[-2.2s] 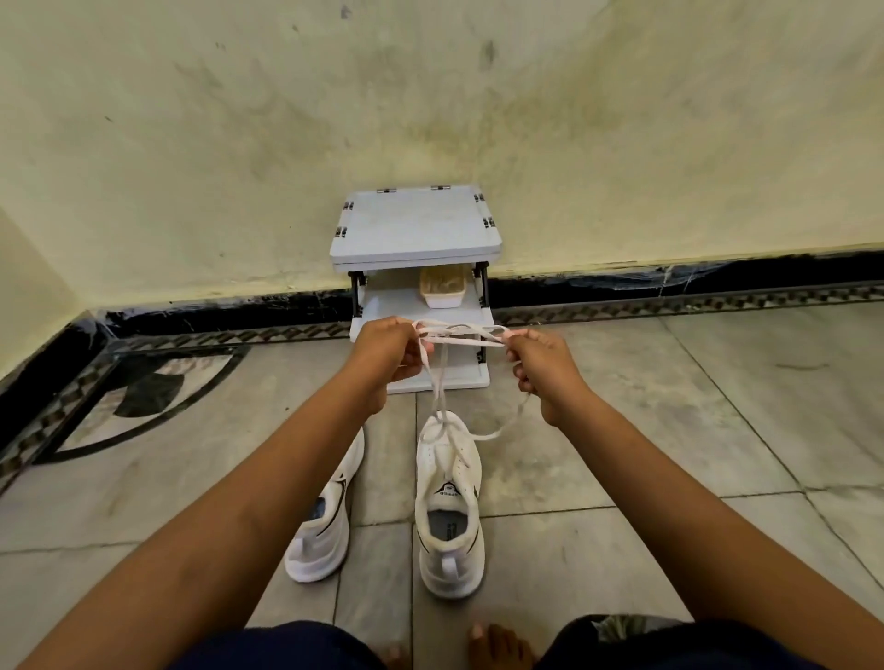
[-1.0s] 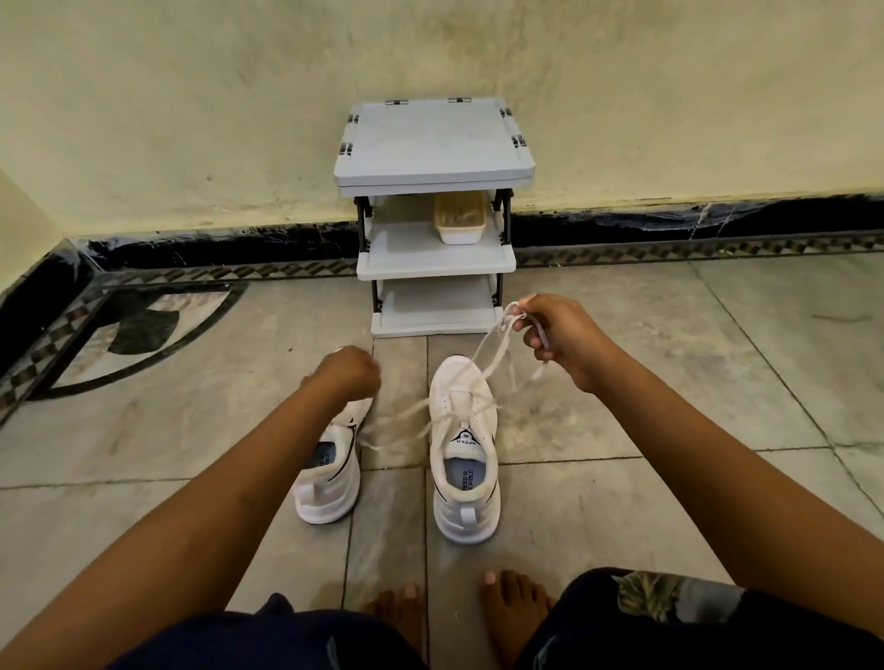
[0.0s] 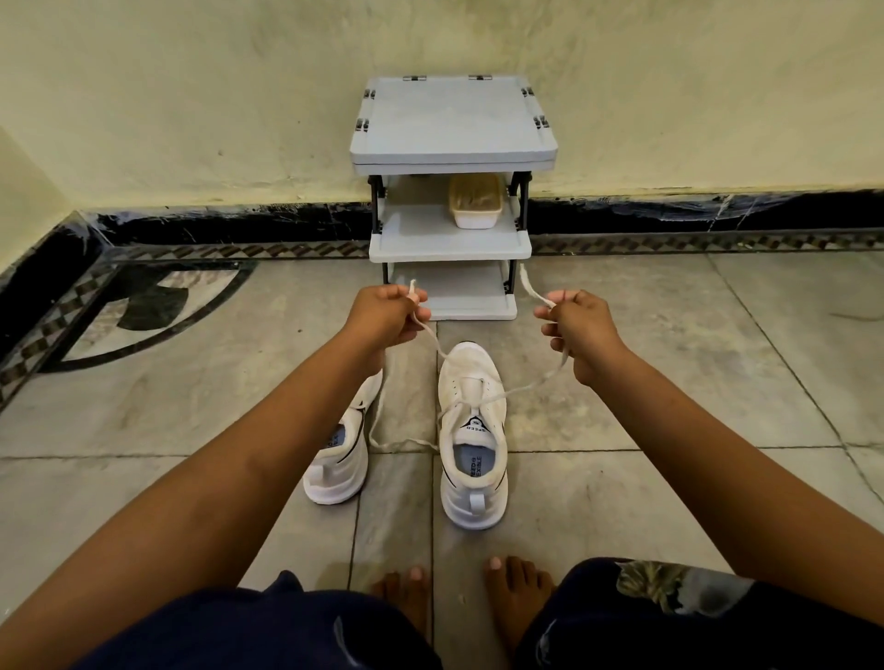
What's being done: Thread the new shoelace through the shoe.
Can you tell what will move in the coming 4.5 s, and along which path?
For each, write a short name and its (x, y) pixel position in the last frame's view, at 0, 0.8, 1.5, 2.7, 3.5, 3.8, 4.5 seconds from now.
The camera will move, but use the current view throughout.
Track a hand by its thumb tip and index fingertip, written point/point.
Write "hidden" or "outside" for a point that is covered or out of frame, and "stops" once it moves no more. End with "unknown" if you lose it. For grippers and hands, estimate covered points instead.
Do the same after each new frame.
white shoelace: (456, 380) (441, 403) (461, 412) (456, 121) (467, 121) (458, 123) (454, 147)
left hand: (413, 296)/(428, 294) (392, 380)/(388, 358) (476, 360)/(478, 365) outside outside outside (345, 57)/(341, 25)
right hand: (555, 312)/(547, 298) (527, 380)/(517, 369) (508, 395)/(504, 392) outside outside outside (466, 152)/(460, 186)

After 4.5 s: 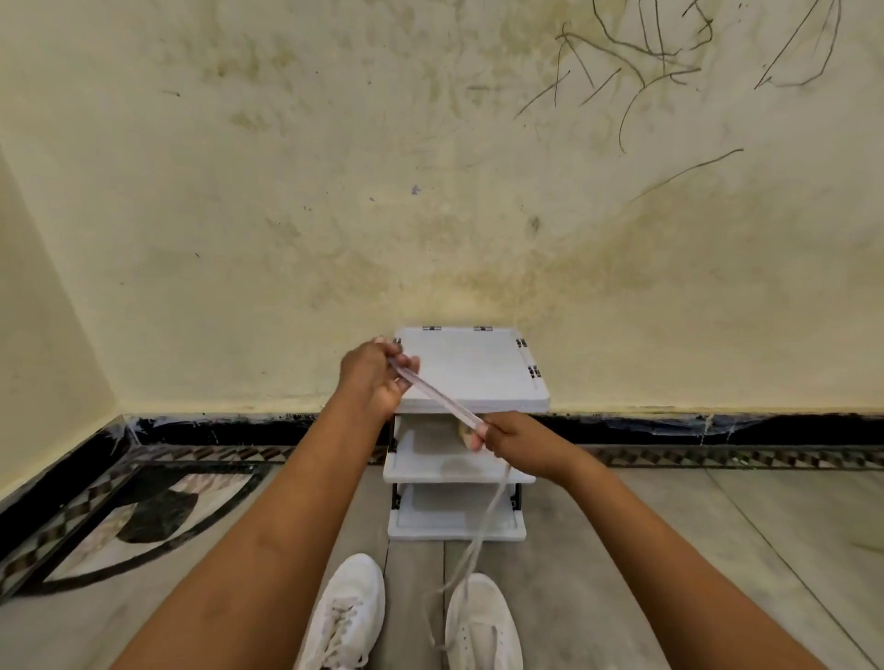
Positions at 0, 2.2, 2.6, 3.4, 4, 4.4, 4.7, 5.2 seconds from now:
white shoelace: (467, 419) (444, 442) (483, 566) outside outside outside outside outside
white unlaced sneaker: (483, 630) (483, 630) (483, 630) (483, 630) (483, 630) outside outside outside
left hand: (388, 354)/(388, 342) (326, 414)/(324, 419) (443, 446)/(468, 461) (470, 573)/(475, 565) (460, 633)/(474, 613) (472, 645)/(462, 624) (446, 649)/(463, 631) (449, 648)/(466, 632)
right hand: (476, 420)/(472, 449) (561, 472)/(558, 479) (606, 509)/(620, 507) (485, 573)/(478, 579) (494, 574)/(486, 582) (481, 628)/(478, 628) (477, 628)/(473, 634) (477, 636)/(469, 632)

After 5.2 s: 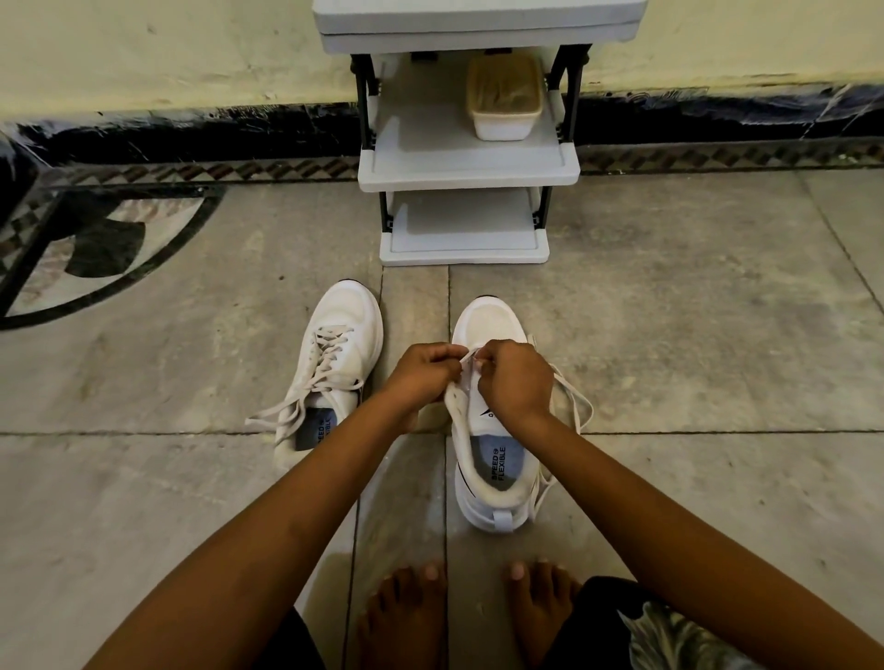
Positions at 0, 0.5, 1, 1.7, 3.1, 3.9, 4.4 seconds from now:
white shoelace: (570, 412) (570, 413) (570, 409) (554, 436) (480, 353) (497, 344) (526, 313)
left hand: (455, 368)/(475, 353) (451, 377)/(470, 354) (459, 347)/(462, 352) (465, 339)/(450, 356) (424, 346)/(425, 348) (461, 318)/(470, 313) (507, 297)/(504, 263)
right hand: (487, 356)/(478, 352) (481, 352)/(476, 353) (473, 360)/(470, 351) (476, 380)/(501, 327) (559, 382)/(558, 379) (543, 346)/(542, 335) (536, 285)/(522, 265)

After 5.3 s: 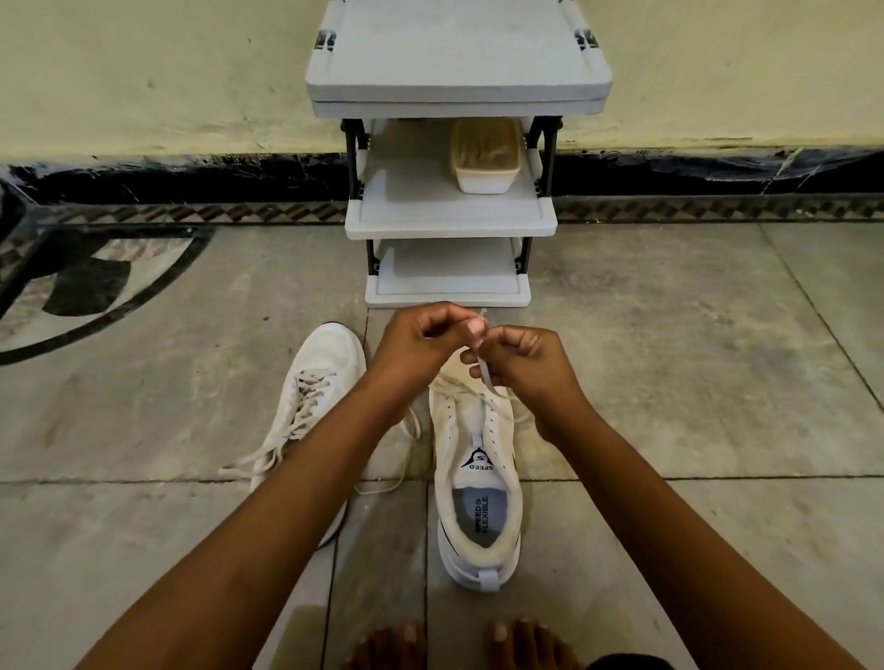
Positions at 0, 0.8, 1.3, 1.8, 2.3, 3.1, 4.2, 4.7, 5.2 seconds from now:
white shoelace: (485, 373) (391, 417) (399, 417) (402, 416) (403, 417) (402, 419) (403, 419) (405, 420) (384, 412)
left hand: (477, 323)/(487, 323) (477, 387)/(478, 391) (482, 393)/(490, 399) (480, 396)/(486, 394) (477, 393)/(469, 384) (475, 394)/(471, 385) (474, 395)/(470, 381) (470, 395)/(465, 380) (470, 405)/(471, 405)
right hand: (473, 335)/(463, 344) (465, 435)/(488, 401) (508, 408)/(494, 399) (495, 414)/(494, 395) (487, 415)/(489, 397) (484, 416)/(491, 394) (488, 422)/(492, 401) (479, 439)/(483, 405) (496, 411)/(490, 406)

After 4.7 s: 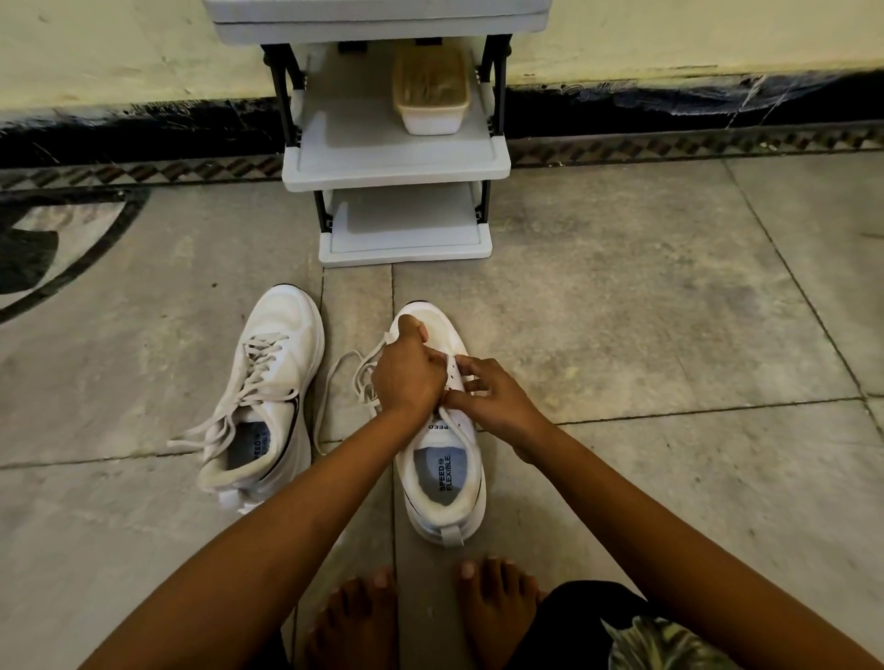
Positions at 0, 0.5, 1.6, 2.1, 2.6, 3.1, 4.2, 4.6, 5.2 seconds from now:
white shoelace: (362, 378) (340, 373) (360, 375) (360, 377) (362, 378) (363, 376) (361, 371) (364, 372) (469, 331)
left hand: (428, 350)/(422, 335) (428, 359)/(430, 359) (435, 352)/(434, 360) (437, 349)/(430, 356) (438, 360)/(440, 360) (437, 358)/(441, 363) (436, 359)/(438, 361) (435, 356)/(424, 338) (408, 387)/(402, 397)
right hand: (437, 392)/(441, 359) (455, 364)/(450, 360) (468, 369)/(454, 364) (465, 369)/(451, 362) (452, 362)/(445, 360) (462, 359)/(447, 363) (440, 384)/(447, 355) (447, 354)/(451, 358) (590, 109)/(590, 108)

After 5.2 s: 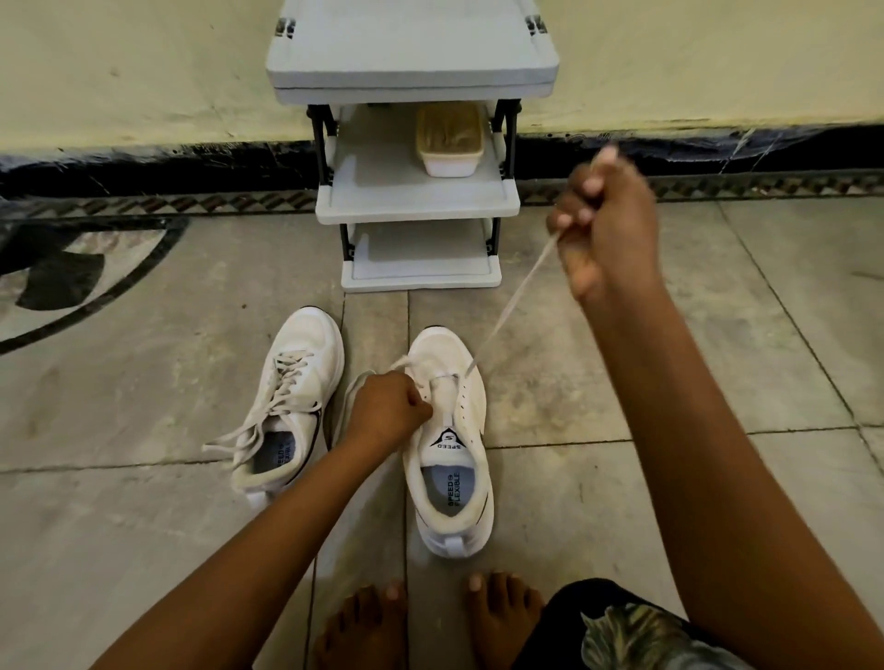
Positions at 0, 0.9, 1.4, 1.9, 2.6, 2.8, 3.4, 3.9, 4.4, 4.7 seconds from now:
white shoelace: (483, 348) (492, 326) (469, 362) (452, 379) (424, 381) (430, 377) (397, 109) hidden hidden hidden
left hand: (423, 402)/(417, 412) (423, 408)/(420, 419) (424, 408)/(420, 416) (429, 396)/(414, 409) (391, 413)/(379, 411) (388, 415)/(388, 420) outside unknown
right hand: (589, 164)/(588, 164) (584, 133)/(587, 149) (454, 374)/(468, 379) (487, 336)/(501, 341) (474, 340)/(449, 334) (473, 337)/(465, 323) outside unknown

